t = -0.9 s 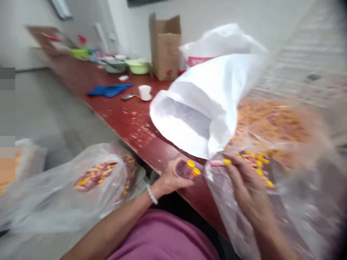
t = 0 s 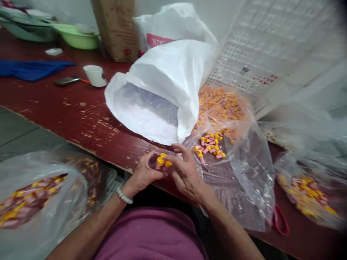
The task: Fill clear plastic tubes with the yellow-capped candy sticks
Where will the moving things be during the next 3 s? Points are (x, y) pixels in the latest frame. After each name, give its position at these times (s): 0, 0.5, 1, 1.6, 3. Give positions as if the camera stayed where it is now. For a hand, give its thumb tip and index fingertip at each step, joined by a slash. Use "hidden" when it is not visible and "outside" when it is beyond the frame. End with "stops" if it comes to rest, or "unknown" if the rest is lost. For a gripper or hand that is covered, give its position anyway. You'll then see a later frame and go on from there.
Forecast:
yellow-capped pink candy stick: hidden (220, 157) (186, 158) (171, 163) hidden
left hand: (168, 173)/(163, 159) (172, 171)/(165, 158) (173, 177)/(170, 164) stops
right hand: (181, 165)/(172, 155) (222, 158)/(220, 155) (192, 161)/(187, 154) (185, 163)/(174, 157) (165, 166)/(165, 161)

